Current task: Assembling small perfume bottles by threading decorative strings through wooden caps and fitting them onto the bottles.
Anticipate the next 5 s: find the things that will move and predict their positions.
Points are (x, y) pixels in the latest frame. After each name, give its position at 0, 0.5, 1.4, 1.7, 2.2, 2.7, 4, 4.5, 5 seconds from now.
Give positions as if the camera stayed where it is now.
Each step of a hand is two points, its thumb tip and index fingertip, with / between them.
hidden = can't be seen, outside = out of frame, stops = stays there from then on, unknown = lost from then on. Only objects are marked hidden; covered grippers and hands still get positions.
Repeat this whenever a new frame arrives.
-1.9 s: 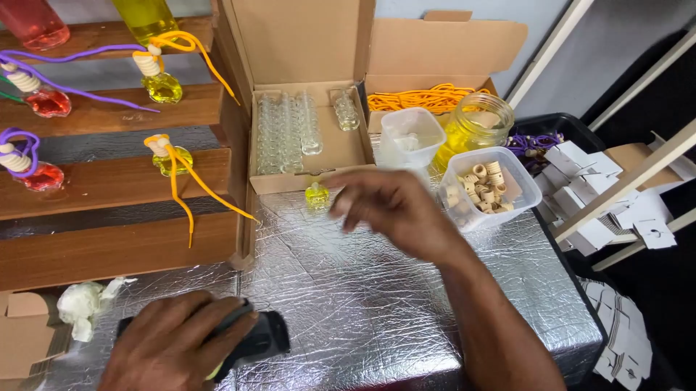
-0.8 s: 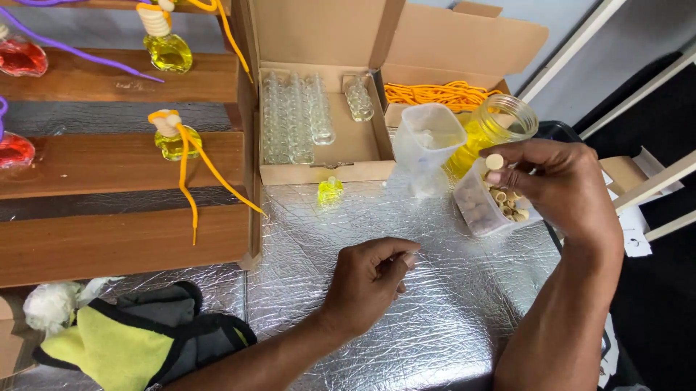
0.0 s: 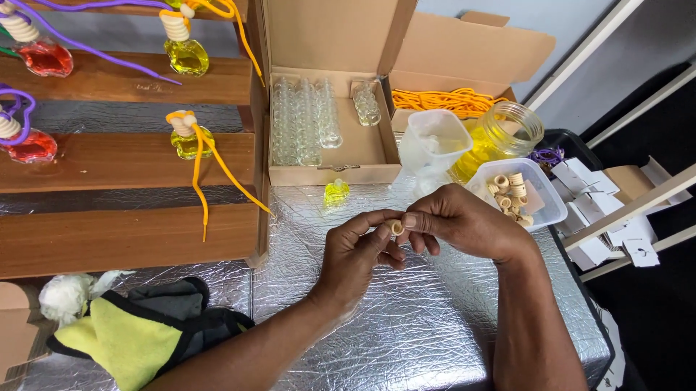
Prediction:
wooden cap: (396, 227) (403, 232) (425, 263) (424, 262) (423, 263) (422, 263) (406, 223) hidden hidden
left hand: (389, 227)/(402, 214) (398, 239)/(405, 222) (424, 269)/(432, 253) (425, 269)/(431, 254) (424, 270)/(430, 254) (421, 269)/(427, 255) (398, 227)/(412, 213) (399, 269)/(422, 252) (396, 269)/(417, 262)
right hand: (397, 221)/(414, 252) (508, 174)/(506, 171) (502, 200)/(491, 194) (506, 203)/(487, 192) (502, 204)/(485, 198) (500, 211)/(485, 209) (461, 162)/(457, 152) (505, 190)/(490, 184) (492, 206)/(483, 195)

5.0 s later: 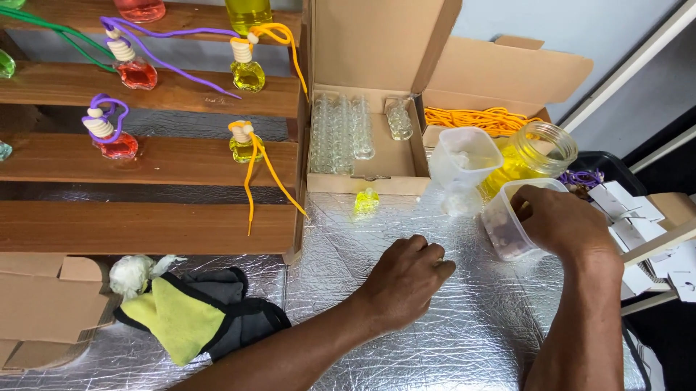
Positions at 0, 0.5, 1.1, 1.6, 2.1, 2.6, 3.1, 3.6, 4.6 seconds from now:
wooden cap: hidden hidden hidden hidden hidden (429, 236) (414, 216) (422, 236) (427, 250)
left hand: (421, 279)/(441, 274) (423, 277)/(441, 274) (423, 280)/(443, 272) (426, 278)/(442, 274) (425, 281)/(444, 269) (431, 247)/(436, 215) (413, 216)/(423, 209) (426, 246)/(430, 228) (418, 252)/(431, 237)
right hand: (521, 224)/(512, 213) (511, 217)/(512, 209) (523, 218)/(513, 212) (524, 215)/(517, 207) (537, 202)/(543, 197) (445, 240)/(435, 238) (448, 231)/(433, 215) (452, 237)/(441, 232) (536, 214)/(531, 200)

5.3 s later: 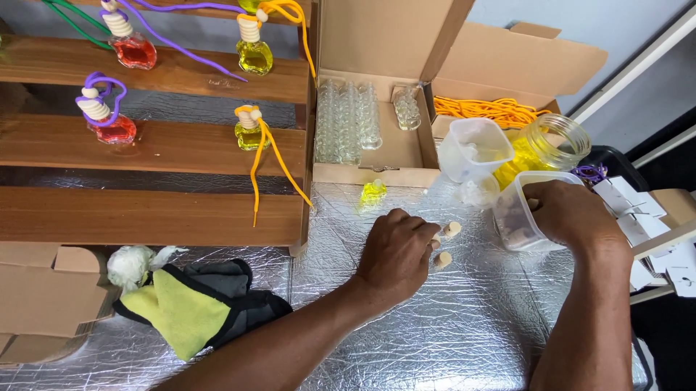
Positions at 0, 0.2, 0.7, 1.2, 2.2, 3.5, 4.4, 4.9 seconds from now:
wooden cap: hidden hidden (520, 188) (428, 214) stops
left hand: (432, 246)/(440, 228) (463, 274)/(448, 228) (430, 255)/(437, 241) (448, 304)/(460, 303) (436, 300)/(466, 295) (431, 296)/(456, 294) (435, 295)/(457, 295) (437, 298)/(453, 297)
right hand: (543, 213)/(513, 208) (534, 218)/(514, 211) (506, 208)/(504, 176) (447, 220)/(436, 195) (429, 216)/(429, 214) (540, 211)/(514, 203) (519, 223)/(510, 207) (553, 227)/(522, 229)

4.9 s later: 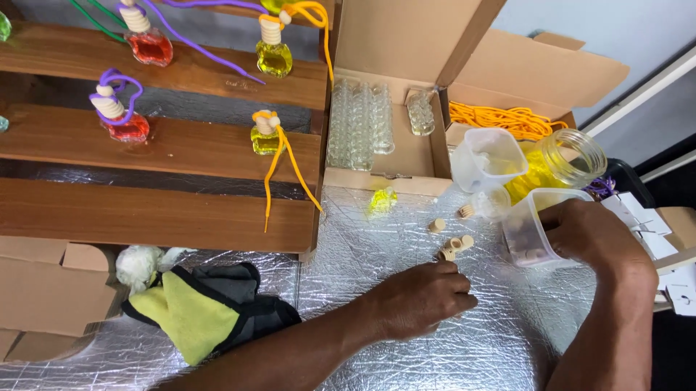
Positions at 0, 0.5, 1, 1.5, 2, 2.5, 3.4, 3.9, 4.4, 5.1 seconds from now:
right hand: (562, 245)/(529, 243) (548, 243)/(524, 245) (517, 242)/(524, 238) (515, 251)/(523, 240) (521, 257)/(518, 249) (518, 256)/(521, 249) (547, 258)/(528, 257) (537, 239)/(514, 230) (535, 229)/(518, 217) (534, 231)/(520, 227)

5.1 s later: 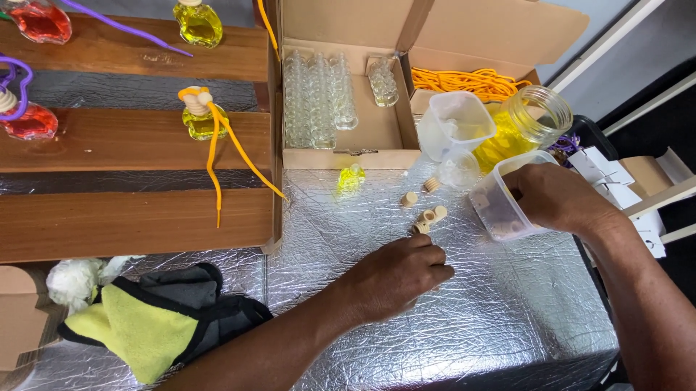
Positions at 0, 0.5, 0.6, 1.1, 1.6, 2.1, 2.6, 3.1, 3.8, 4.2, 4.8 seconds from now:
wooden cap: (409, 199) (409, 199) (409, 199) (414, 206) (409, 202) (423, 210) hidden hidden hidden (461, 217) (449, 233)
small uncapped yellow perfume bottle: (350, 178) (350, 178) (350, 178) (350, 178) (350, 178) (350, 178) (350, 178) (351, 179) (351, 180) (362, 185) (364, 186)
left hand: (419, 281)/(437, 280) (419, 279)/(434, 283) (423, 276)/(455, 269) (411, 211)/(420, 191) (410, 205)/(417, 183) (414, 212)/(430, 195) (446, 248)/(481, 228) (376, 201)/(377, 171) (353, 190)/(351, 167) (358, 196)/(363, 173) (370, 204)/(387, 189)
right hand: (505, 194)/(491, 192) (521, 191)/(522, 195) (524, 206)/(522, 203) (446, 218)/(442, 204) (412, 204)/(419, 194) (446, 178)/(432, 189) (457, 205)/(436, 202) (549, 152)/(546, 153) (521, 181)/(512, 168) (463, 224)/(453, 219) (501, 215)/(494, 195)

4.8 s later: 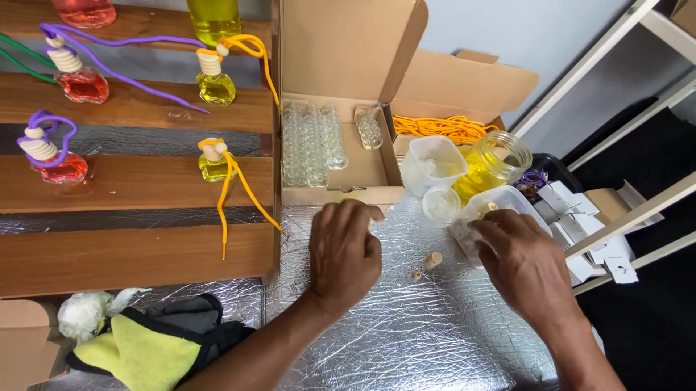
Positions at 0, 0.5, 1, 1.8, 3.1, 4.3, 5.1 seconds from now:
wooden cap: (433, 261) (433, 261) (433, 261) (433, 261) hidden (400, 245) (400, 245)
orange string: hidden hidden hidden (452, 67) (485, 265) (426, 301) (427, 302)
left hand: (362, 236)/(376, 221) (406, 271)/(418, 262) (405, 288)/(410, 293) (404, 282)/(417, 284) (410, 279)/(450, 254) (398, 247)/(405, 232) (405, 253)/(401, 236)
right hand: (478, 243)/(471, 225) (470, 127)/(457, 130) (416, 125)/(415, 130) (467, 44)/(469, 53) (507, 375)/(478, 354) (418, 247)/(416, 240) (422, 247)/(422, 246)

